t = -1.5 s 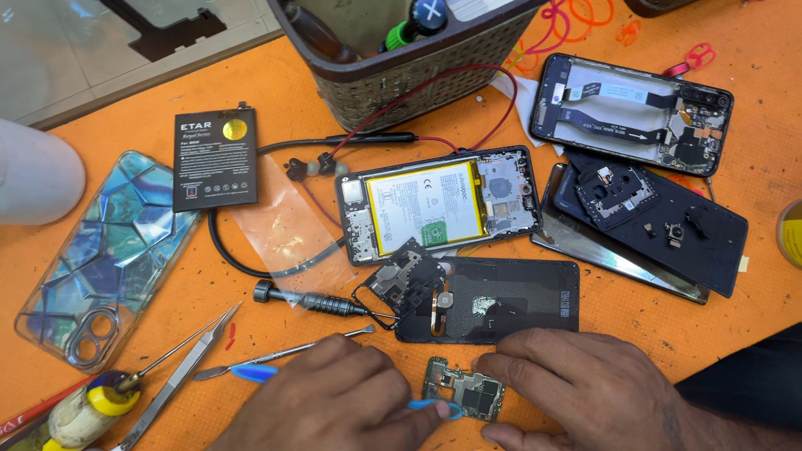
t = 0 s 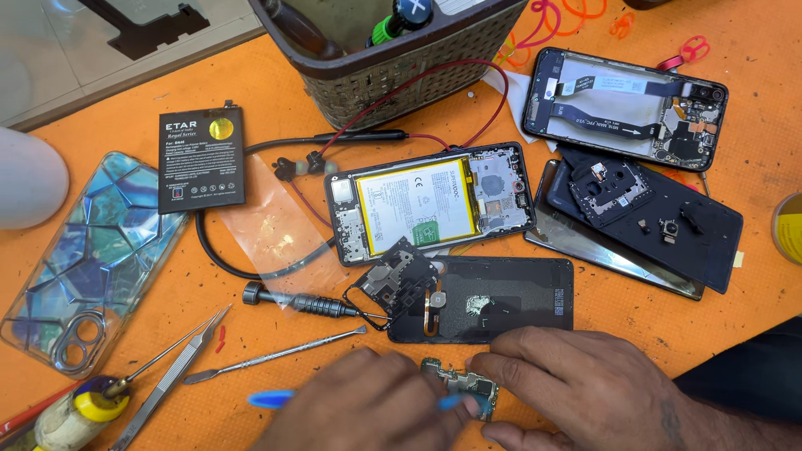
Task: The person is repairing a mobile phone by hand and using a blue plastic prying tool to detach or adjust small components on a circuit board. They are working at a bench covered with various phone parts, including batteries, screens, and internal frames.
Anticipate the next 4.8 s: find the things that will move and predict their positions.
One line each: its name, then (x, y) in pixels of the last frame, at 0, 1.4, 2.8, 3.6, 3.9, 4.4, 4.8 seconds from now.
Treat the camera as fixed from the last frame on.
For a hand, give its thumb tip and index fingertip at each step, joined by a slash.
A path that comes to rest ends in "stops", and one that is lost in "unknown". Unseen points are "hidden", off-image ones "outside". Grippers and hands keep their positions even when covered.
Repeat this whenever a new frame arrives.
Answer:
blue plastic tool: (446, 402) (425, 415) (481, 394) (477, 412) (472, 412) (459, 408) (445, 400)
left hand: (440, 425)/(456, 408) (443, 425)/(465, 403) (428, 444)/(460, 410) (433, 446)/(471, 416) (420, 448)/(456, 415) (403, 445)/(437, 416) (386, 441)/(424, 415)

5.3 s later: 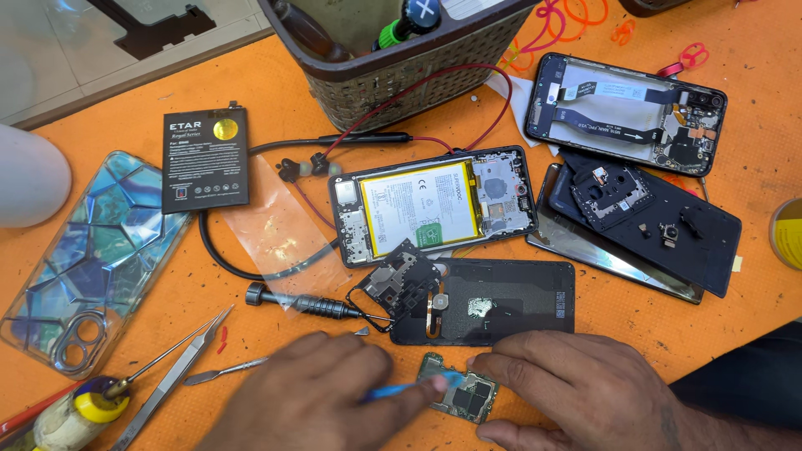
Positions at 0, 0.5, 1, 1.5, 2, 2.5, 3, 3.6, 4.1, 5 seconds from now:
blue plastic tool: (388, 391) (383, 390) (378, 387) (395, 390) (424, 385) (414, 381) (421, 385) stops
left hand: (403, 414)/(432, 387) (393, 417)/(429, 389) (381, 420)/(425, 390) (401, 422)/(426, 395) (416, 415)/(440, 390) (417, 404)/(428, 386) (412, 411)/(427, 392) (406, 424)/(437, 390) (412, 421)/(432, 384) (429, 412)/(438, 389)

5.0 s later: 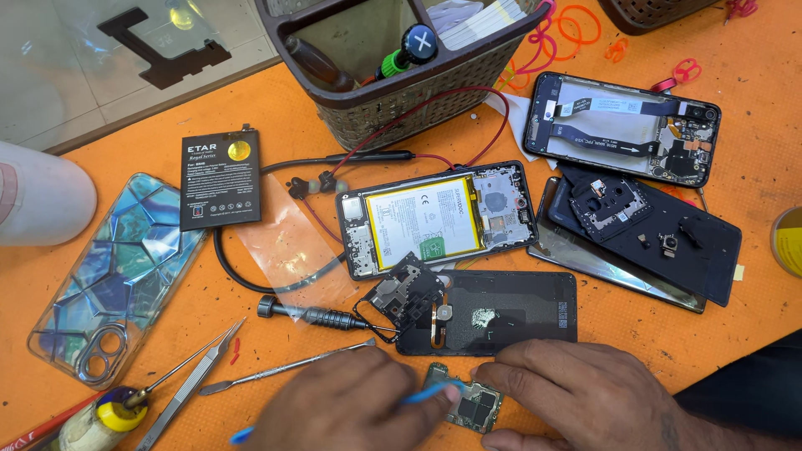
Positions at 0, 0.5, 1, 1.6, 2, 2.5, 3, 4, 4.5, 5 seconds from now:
blue plastic tool: (420, 396) (425, 394) (424, 386) (428, 388) (422, 389) (418, 393) (424, 427) (430, 401) (442, 409) (445, 426)
left hand: (428, 421)/(437, 398) (425, 428)/(437, 403) (428, 422)/(434, 398) (428, 422)/(440, 400) (434, 417)/(431, 402) (428, 413)/(419, 405) (427, 448)/(413, 430) (424, 430)/(440, 413) (434, 442)/(454, 418) (440, 450)/(453, 436)

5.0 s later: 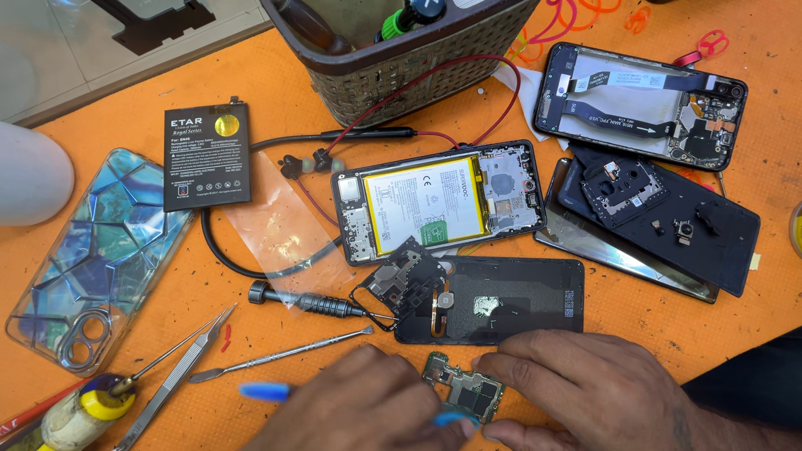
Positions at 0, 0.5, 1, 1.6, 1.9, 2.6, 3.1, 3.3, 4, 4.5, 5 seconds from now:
blue plastic tool: (445, 418) (456, 419) (449, 414) (413, 376) (427, 382) (432, 383) (437, 393) (437, 389) (428, 376) (432, 381) (395, 371)
left hand: (439, 443)/(454, 429) (445, 446)/(454, 434) (439, 447)/(456, 429) (425, 412)/(438, 392) (418, 417)/(436, 388) (423, 419)/(441, 394) (431, 423)/(455, 397) (440, 426)/(442, 407) (424, 419)/(436, 390) (433, 419)/(432, 399) (392, 403)/(419, 371)
right hand: (498, 437)/(492, 367) (500, 439)/(492, 368) (501, 440)/(494, 369) (500, 441)/(492, 368) (499, 442)/(491, 369) (500, 438)/(502, 372) (503, 440)/(515, 385) (502, 441)/(515, 385) (504, 440)/(515, 384) (499, 442)/(512, 386) (490, 420)/(492, 363)

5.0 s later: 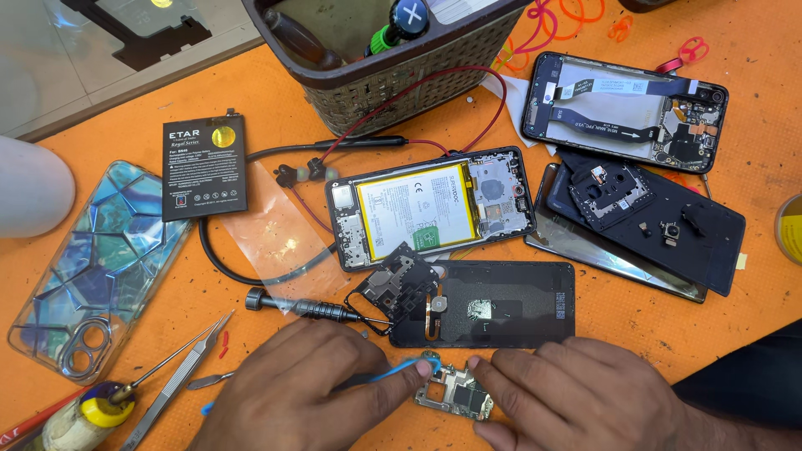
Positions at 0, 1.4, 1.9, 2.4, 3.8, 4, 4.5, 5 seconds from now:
blue plastic tool: (388, 373) (398, 372) (422, 373) (426, 415) (460, 384) (462, 382) (459, 377) (484, 374)
small green circuit board: (455, 391) (458, 394) (462, 393) (460, 392) (464, 387) (466, 386) (471, 387) hidden
left hand: (385, 405)/(412, 373) (415, 406)/(422, 384) (410, 410)/(425, 383) (407, 443)/(421, 428) (475, 411)/(460, 405) (477, 409)/(463, 406) (478, 395)/(472, 390) (474, 396)/(469, 391)
right hand: (484, 420)/(485, 364) (490, 432)/(489, 368) (491, 432)/(490, 367) (498, 431)/(488, 367) (507, 437)/(497, 363) (506, 430)/(522, 381) (507, 425)/(527, 382) (508, 425)/(530, 385)

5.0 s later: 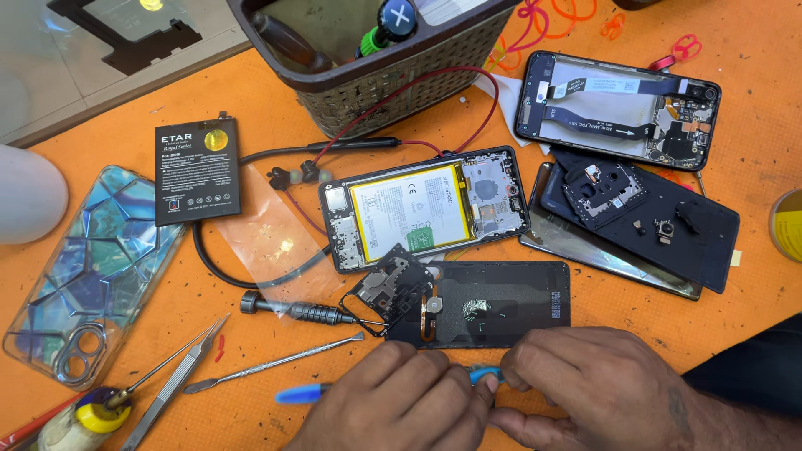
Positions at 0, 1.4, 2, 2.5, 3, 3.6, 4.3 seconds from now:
blue plastic tool: (477, 375) (425, 372) (397, 374) (388, 383) (397, 389) (433, 376) (445, 377)
left hand: (468, 397)/(462, 392) (423, 414)/(441, 379) (391, 419)/(415, 380) (372, 437)/(400, 397) (377, 426)/(402, 395) (421, 414)/(439, 385) (434, 417)/(448, 392)
right hand: (503, 425)/(524, 384) (499, 430)/(511, 380) (497, 429)/(495, 372) (497, 428)/(497, 371) (499, 428)/(497, 372) (497, 428)/(517, 384) (507, 430)/(524, 384)

